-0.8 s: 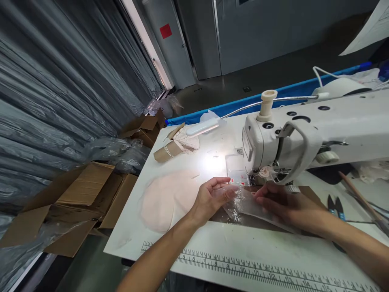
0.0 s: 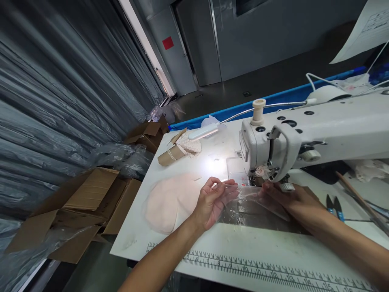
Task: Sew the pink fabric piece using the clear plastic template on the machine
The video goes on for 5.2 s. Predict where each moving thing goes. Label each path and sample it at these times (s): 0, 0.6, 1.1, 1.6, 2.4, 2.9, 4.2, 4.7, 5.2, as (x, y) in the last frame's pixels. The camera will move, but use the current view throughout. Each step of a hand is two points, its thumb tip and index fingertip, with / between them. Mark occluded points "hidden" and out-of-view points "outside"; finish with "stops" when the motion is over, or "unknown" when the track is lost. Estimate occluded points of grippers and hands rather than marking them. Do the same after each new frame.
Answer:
sheer pale pink fabric piece: (252, 201) (261, 210) (272, 211) (249, 205) (239, 202) (241, 203) (240, 200) (246, 206) (247, 204)
left hand: (227, 185)/(220, 188) (242, 214)/(241, 204) (266, 247)/(271, 221) (235, 199)/(239, 196) (225, 208)/(226, 190) (229, 195)/(222, 177) (229, 193)/(219, 177) (248, 198)/(248, 195) (251, 194)/(250, 182)
right hand: (259, 184)/(263, 196) (274, 198)/(288, 205) (278, 191)/(280, 187) (265, 206)/(264, 192) (262, 207)/(246, 197) (263, 197)/(251, 187) (273, 215)/(254, 209) (271, 217)/(253, 209) (267, 205)/(253, 196)

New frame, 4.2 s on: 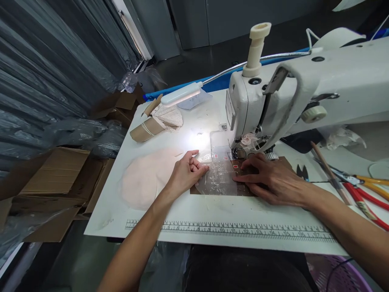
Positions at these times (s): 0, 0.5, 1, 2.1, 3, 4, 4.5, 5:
sheer pale pink fabric piece: (220, 174) (226, 179) (227, 177) (230, 179) (230, 179) (230, 170) (227, 161) (226, 159)
left hand: (210, 168)/(201, 152) (228, 172)/(228, 169) (231, 168)/(232, 156) (234, 171)/(233, 158) (235, 171)/(231, 157) (237, 177)/(231, 165) (233, 174)/(229, 172) (233, 183)/(233, 183)
right hand: (250, 185)/(233, 181) (248, 187)/(232, 181) (246, 177)/(233, 169) (246, 176)/(234, 170) (247, 176)/(234, 168) (246, 175)/(235, 168) (258, 161)/(246, 162) (250, 163)/(242, 164)

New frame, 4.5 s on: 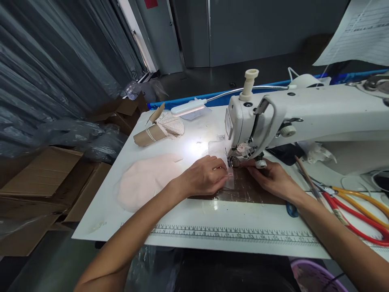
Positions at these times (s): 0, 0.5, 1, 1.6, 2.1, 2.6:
sheer pale pink fabric piece: (224, 168) (223, 166) (221, 163) (217, 158) (216, 156) (216, 153)
left hand: (228, 178)/(225, 177) (228, 188)/(228, 189) (227, 192)/(228, 190) (226, 192)/(229, 185) (224, 189)/(229, 178) (224, 186)/(229, 173)
right hand: (250, 169)/(240, 169) (243, 171)/(236, 172) (242, 181)/(230, 176) stops

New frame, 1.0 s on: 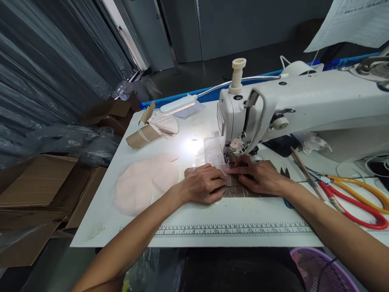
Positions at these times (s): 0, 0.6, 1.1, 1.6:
sheer pale pink fabric piece: (218, 161) (213, 155) (212, 153) (212, 150)
left hand: (225, 189)/(226, 187) (224, 190)/(227, 182) (222, 186)/(227, 175) (222, 183)/(226, 170)

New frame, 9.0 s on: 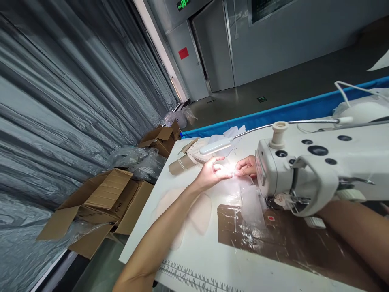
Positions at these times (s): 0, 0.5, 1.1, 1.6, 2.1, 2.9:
sheer pale pink fabric piece: (243, 191) (249, 197) (257, 208) (254, 201) stops
blue-handled thread snips: hidden outside outside (265, 216) (260, 213) (263, 214)
left hand: (235, 178)/(226, 160) (241, 187)/(235, 169) (256, 223)/(256, 194) (259, 222)/(258, 194) (258, 219)/(254, 190) (259, 222)/(255, 191)

